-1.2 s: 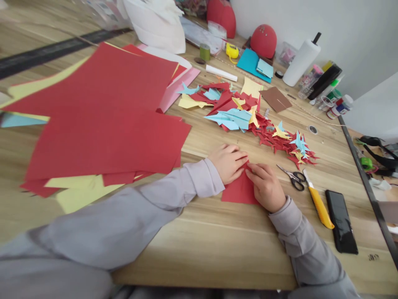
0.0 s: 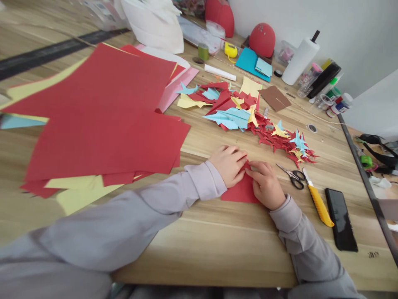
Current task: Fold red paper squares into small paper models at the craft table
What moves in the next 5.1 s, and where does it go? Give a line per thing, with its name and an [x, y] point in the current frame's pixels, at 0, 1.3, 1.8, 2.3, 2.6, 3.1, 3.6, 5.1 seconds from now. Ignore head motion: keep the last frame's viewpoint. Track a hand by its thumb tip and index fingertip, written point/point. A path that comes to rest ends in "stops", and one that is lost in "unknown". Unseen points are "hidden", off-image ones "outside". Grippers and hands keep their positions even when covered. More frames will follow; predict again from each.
right hand: [254, 176]/[243, 173] [259, 211]/[250, 202] [246, 179]/[246, 165] [246, 171]/[246, 160] [244, 172]/[245, 160] [246, 181]/[247, 171] [252, 197]/[250, 186] [249, 168]/[246, 159]

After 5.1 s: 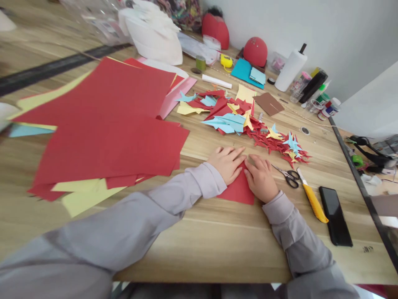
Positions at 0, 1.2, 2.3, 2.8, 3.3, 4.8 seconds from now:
right hand: [246, 169]/[242, 161] [256, 173]/[248, 167] [247, 178]/[244, 173] [248, 183]/[244, 180] [248, 184]/[246, 181] [244, 183]/[242, 176]

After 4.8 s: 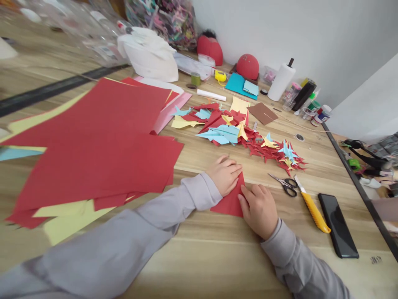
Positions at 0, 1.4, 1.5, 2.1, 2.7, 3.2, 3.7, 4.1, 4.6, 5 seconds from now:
left hand: [239, 178]/[244, 172] [233, 176]/[238, 173] [226, 169]/[231, 166] [229, 172]/[232, 173] [234, 178]/[240, 174] [233, 181]/[240, 177] stops
right hand: [240, 195]/[239, 187] [240, 179]/[238, 169] [240, 180]/[237, 173] [235, 182]/[233, 179] [242, 177]/[236, 176] [242, 178]/[239, 167] [242, 177]/[239, 165] [241, 178]/[238, 165] [241, 177]/[241, 164] [242, 177]/[239, 167]

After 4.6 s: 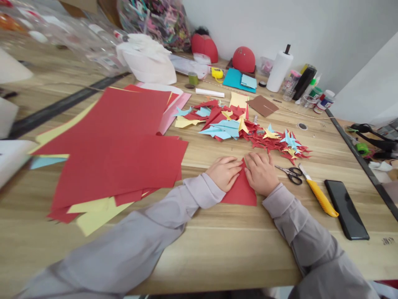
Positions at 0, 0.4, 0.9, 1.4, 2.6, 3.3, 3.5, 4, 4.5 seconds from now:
small folded red paper square: [240, 189] [240, 189] [241, 189] [241, 188] [242, 184] [247, 179] stops
left hand: [238, 173]/[243, 169] [238, 173]/[242, 170] [239, 173]/[242, 170] [238, 174]/[244, 170] [231, 191]/[227, 195] [241, 174]/[242, 173] stops
right hand: [245, 169]/[244, 157] [245, 168]/[242, 159] [245, 167]/[242, 159] [244, 167]/[242, 159] [245, 166]/[243, 159] [252, 163]/[250, 156] [248, 168]/[245, 162] [247, 165]/[247, 161] [250, 161]/[250, 156]

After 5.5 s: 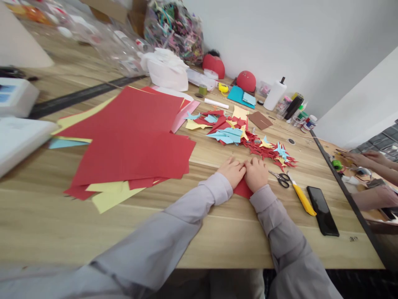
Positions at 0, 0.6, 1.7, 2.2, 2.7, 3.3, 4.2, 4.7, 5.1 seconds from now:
small folded red paper square: [243, 184] [241, 182] [236, 156] [238, 162] [238, 162] [238, 162] [243, 164] stops
left hand: [242, 172]/[247, 170] [231, 189]/[230, 189] [238, 163]/[240, 160] [240, 167]/[241, 163] [241, 167]/[242, 163] [240, 167]/[242, 163] [236, 164]/[237, 165] [236, 168]/[236, 164] [236, 168]/[236, 161]
right hand: [246, 166]/[246, 164] [247, 166]/[245, 162] [242, 175]/[240, 177] [242, 178]/[238, 174] [240, 186]/[240, 190] [232, 185]/[236, 186] [236, 183]/[236, 180] stops

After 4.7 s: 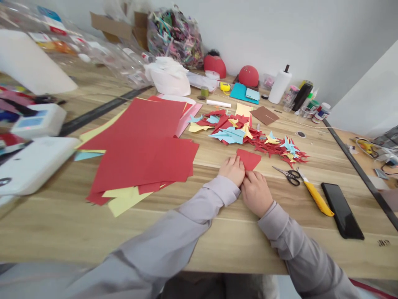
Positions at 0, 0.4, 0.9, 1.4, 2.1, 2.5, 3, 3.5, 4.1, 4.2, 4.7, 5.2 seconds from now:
small folded red paper square: [248, 161] [248, 162] [247, 163] [246, 164] [252, 154] [249, 162] stops
left hand: [242, 167]/[242, 162] [242, 167]/[242, 160] [245, 168]/[243, 160] [239, 162]/[241, 159] [242, 165]/[244, 163] [240, 158]/[238, 159] [240, 170]/[242, 171] [243, 169]/[243, 169] [243, 173]/[245, 174] [243, 173]/[245, 173] [242, 166]/[243, 169] [243, 166]/[240, 169]
right hand: [242, 184]/[241, 181] [241, 184]/[240, 179] [254, 171]/[252, 166] [257, 170]/[259, 161] [257, 170]/[257, 156] [255, 170]/[251, 169] [252, 174]/[248, 173] [252, 173]/[250, 174] [252, 175]/[248, 175] [252, 174]/[249, 174] [253, 168]/[251, 171] [253, 166]/[255, 172]

